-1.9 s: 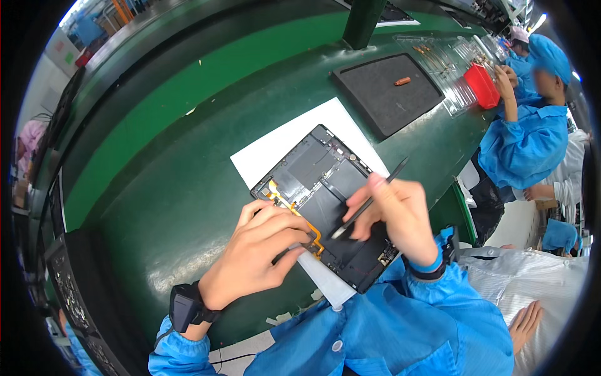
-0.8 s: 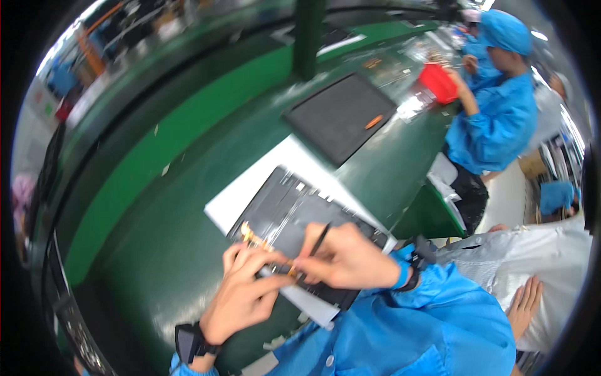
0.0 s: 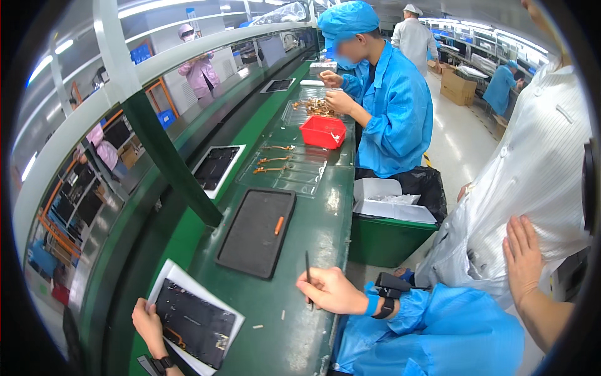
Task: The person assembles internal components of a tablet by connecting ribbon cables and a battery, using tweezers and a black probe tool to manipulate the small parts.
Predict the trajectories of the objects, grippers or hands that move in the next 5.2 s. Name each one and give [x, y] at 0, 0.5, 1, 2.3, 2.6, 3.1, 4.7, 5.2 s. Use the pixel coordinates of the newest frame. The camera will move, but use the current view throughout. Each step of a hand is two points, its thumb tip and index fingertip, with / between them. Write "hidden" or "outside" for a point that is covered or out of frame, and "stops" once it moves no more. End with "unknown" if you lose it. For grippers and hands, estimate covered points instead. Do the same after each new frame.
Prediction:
black probe tool: [308, 275] [315, 281] [235, 304] [203, 305] [204, 305] [205, 305] hidden [209, 308]
open tablet on white sheet: [194, 321] [153, 301] [129, 319] stops
left hand: [151, 307]/[146, 307] [123, 289]/[120, 289] [189, 305]/[186, 317] [211, 345]/[209, 356] stops
right hand: [299, 284]/[300, 288] [304, 289]/[308, 290] [237, 315]/[254, 311] [209, 311]/[222, 309] stops

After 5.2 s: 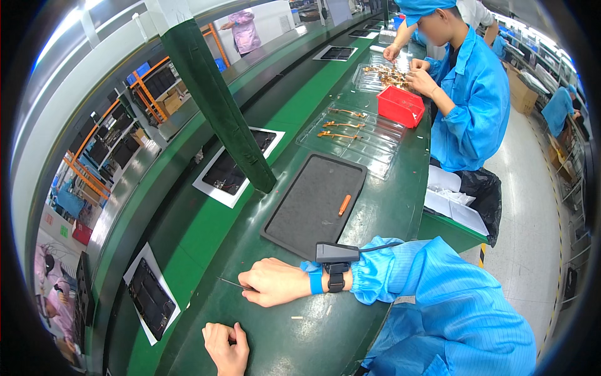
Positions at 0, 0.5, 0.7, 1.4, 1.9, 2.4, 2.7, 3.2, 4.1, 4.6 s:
black probe tool: [241, 286] [240, 286] [240, 287] [243, 275] [282, 219] [315, 171] [357, 113] [336, 156] [330, 164] [338, 163]
open tablet on white sheet: [239, 163] [239, 163] [239, 163] [239, 163] [232, 167] [234, 174] [219, 198] [233, 251] [301, 320] [293, 337]

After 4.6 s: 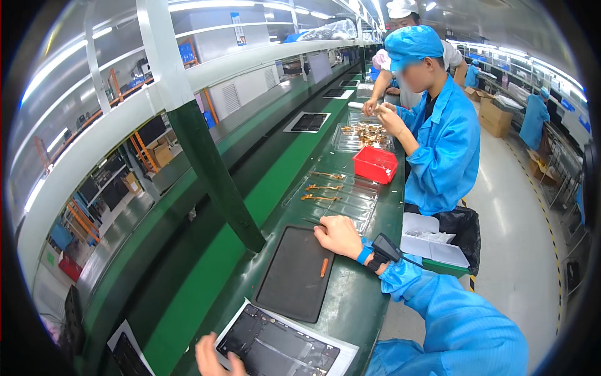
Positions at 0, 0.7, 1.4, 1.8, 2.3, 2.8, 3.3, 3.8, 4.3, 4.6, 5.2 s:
black probe tool: [317, 223] [322, 228] [315, 227] [309, 228] hidden hidden hidden hidden outside [438, 338] [392, 323]
open tablet on white sheet: [279, 350] [271, 327] [289, 339] [284, 347] [287, 351] [288, 356] [287, 350] [275, 365] [347, 370] [374, 346] [374, 346]
orange ribbon cable: [320, 197] [320, 197] [320, 197] [320, 197] [320, 197] hidden hidden hidden outside [411, 368] [380, 339]
left hand: [231, 358]/[212, 337] [220, 353]/[220, 348] [219, 353]/[218, 347] [219, 355]/[219, 349] [221, 358]/[222, 354] [222, 365]/[222, 359] [224, 367]/[219, 362] outside outside/[309, 374] [361, 203]/[366, 171] [339, 304]/[331, 294]
right hand: [317, 229]/[325, 230] [319, 235]/[329, 236] [313, 231]/[323, 233] [313, 233]/[321, 235] [312, 211]/[317, 214] [304, 206]/[306, 204] outside/[267, 375] outside outside [408, 372]/[405, 367] [367, 353]/[362, 349]

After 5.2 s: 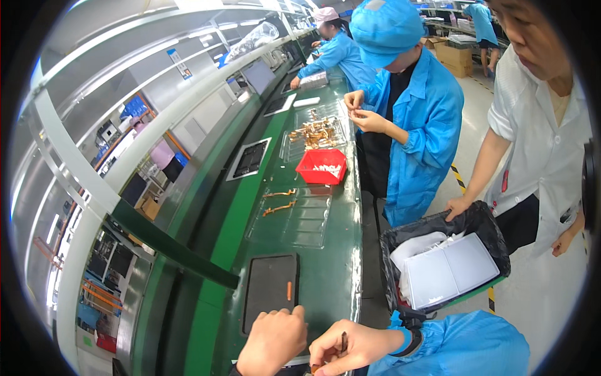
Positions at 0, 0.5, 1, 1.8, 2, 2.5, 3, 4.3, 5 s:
black probe tool: [344, 346] outside outside outside outside outside hidden outside outside
open tablet on white sheet: [299, 369] outside outside outside outside outside outside outside outside
orange ribbon cable: [316, 368] outside outside outside outside outside outside outside outside
left hand: [305, 327]/[296, 318] outside outside outside outside outside outside outside outside
right hand: outside/[314, 372] outside outside outside outside outside outside outside outside

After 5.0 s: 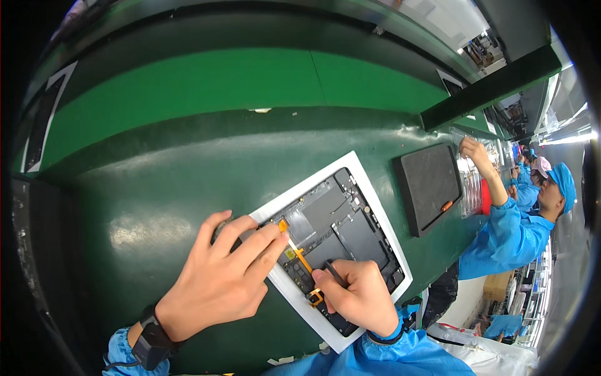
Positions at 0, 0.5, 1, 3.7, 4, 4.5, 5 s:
black probe tool: [336, 275] [334, 276] [437, 261] [458, 170] [427, 239] [360, 267] [372, 261]
open tablet on white sheet: [329, 250] [325, 248] [335, 253] [340, 258] [330, 255] [323, 253] [325, 251]
left hand: [253, 278]/[282, 241] [246, 281]/[279, 241] [260, 290]/[299, 266] [290, 297]/[311, 291] [288, 303]/[304, 299] [294, 300]/[302, 294] [300, 302]/[312, 292]
right hand: [316, 276]/[326, 290] [317, 279]/[326, 291] [415, 258]/[412, 277] [447, 174]/[436, 179] [437, 218]/[413, 232] [339, 276]/[358, 265] [346, 270]/[361, 264]

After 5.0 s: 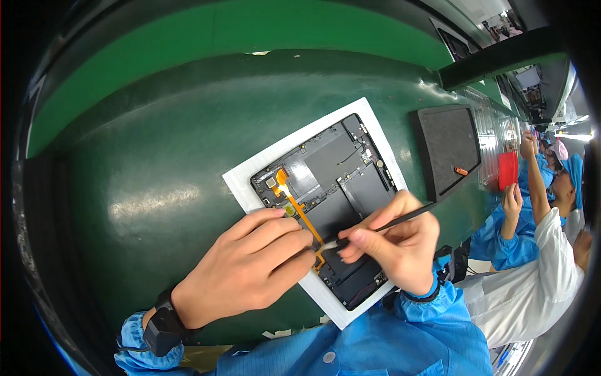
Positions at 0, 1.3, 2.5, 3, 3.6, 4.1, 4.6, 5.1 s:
black probe tool: [380, 227] [375, 227] [444, 224] [443, 224] [445, 218] [473, 224] [472, 116] [508, 129]
open tablet on white sheet: [327, 211] [327, 210] [258, 24] [216, 10] [224, 3] outside stops
open tablet on white sheet: [455, 47] [455, 47] [455, 47] [455, 47] [455, 47] [453, 49] [441, 32] [398, 78]
orange ribbon cable: [302, 216] [302, 216] [201, 15] [182, 4] hidden hidden hidden hidden
orange ribbon cable: hidden hidden [475, 126] [475, 126] [475, 126] [475, 126] [465, 125] [501, 120]
left hand: [296, 268]/[310, 257] [302, 267]/[305, 251] outside outside outside [406, 34]/[397, 34] outside [245, 157]/[243, 134]
right hand: [349, 234]/[367, 228] [349, 228]/[365, 229] [442, 216]/[445, 222] [441, 216]/[445, 221] [439, 213]/[443, 210] [469, 223]/[466, 217] [470, 120]/[467, 118] [505, 131]/[506, 128]

